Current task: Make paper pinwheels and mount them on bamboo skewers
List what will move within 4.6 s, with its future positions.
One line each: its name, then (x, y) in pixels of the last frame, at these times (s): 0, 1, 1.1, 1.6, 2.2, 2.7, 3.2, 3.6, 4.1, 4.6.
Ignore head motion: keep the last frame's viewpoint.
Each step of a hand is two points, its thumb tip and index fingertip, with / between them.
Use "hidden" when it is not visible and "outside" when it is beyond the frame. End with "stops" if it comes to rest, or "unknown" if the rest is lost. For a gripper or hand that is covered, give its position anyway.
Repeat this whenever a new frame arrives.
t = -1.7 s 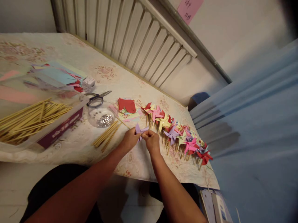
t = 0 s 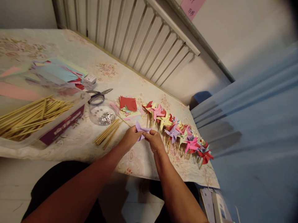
purple paper pinwheel: (141, 130) (142, 131) (142, 132) (143, 132) (143, 134) (142, 137) (139, 145) (138, 147) (140, 154) (139, 154)
left hand: (144, 132)/(144, 130) (143, 133)/(143, 132) (143, 133)/(143, 132) (143, 134)/(143, 133) (146, 136)/(146, 133) (145, 138)/(144, 134) (141, 148)/(140, 142) (140, 149)/(138, 145) (143, 157)/(139, 151) (141, 157)/(138, 152)
right hand: (143, 133)/(144, 134) (143, 134)/(145, 135) (143, 134)/(145, 135) (143, 135)/(145, 134) (144, 136)/(144, 136) (156, 149)/(156, 148) (159, 153)/(156, 154) stops

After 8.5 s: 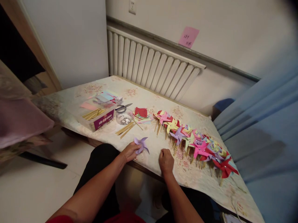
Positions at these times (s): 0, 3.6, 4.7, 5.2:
purple paper pinwheel: (142, 145) (148, 136) stops
left hand: (142, 146)/(142, 144) (148, 137)/(150, 135) stops

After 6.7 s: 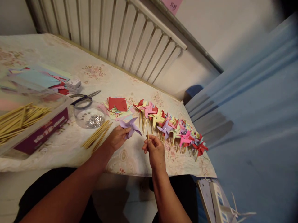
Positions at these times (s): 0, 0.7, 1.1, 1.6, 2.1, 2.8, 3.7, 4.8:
bamboo skewer: (148, 140) (151, 143) (153, 145) (152, 151) (153, 153) stops
right hand: (147, 140)/(147, 137) (150, 138)/(149, 135) (152, 137)/(150, 140) (152, 138)/(151, 137) (153, 139)/(152, 140) stops

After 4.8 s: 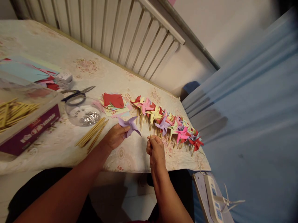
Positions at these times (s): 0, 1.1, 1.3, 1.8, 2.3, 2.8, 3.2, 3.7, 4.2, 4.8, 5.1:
bamboo skewer: (150, 152) (149, 152) (149, 153) (149, 153) (149, 153) (149, 153) (150, 149) (152, 141) (152, 137) (149, 137) (149, 137)

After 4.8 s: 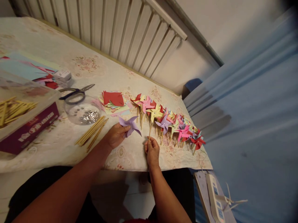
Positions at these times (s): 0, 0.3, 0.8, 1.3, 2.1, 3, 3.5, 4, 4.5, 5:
purple paper pinwheel: (130, 125) (131, 126) (133, 127) (133, 128) (132, 129) (122, 141) stops
bamboo skewer: (149, 135) (149, 136) (149, 135) (148, 135) (148, 136) (152, 142) (150, 145) (151, 151) stops
left hand: (132, 127)/(132, 125) (133, 128)/(133, 127) (135, 129)/(134, 128) (135, 129)/(134, 128) (134, 131)/(133, 131) (125, 144)/(122, 141) stops
right hand: (148, 140)/(147, 137) (148, 140)/(147, 137) (148, 139)/(147, 137) (147, 139)/(147, 137) (147, 140)/(147, 137) (150, 148)/(150, 143) (150, 147)/(149, 141) (151, 146)/(150, 141) (151, 145)/(149, 141) (150, 146)/(148, 142)

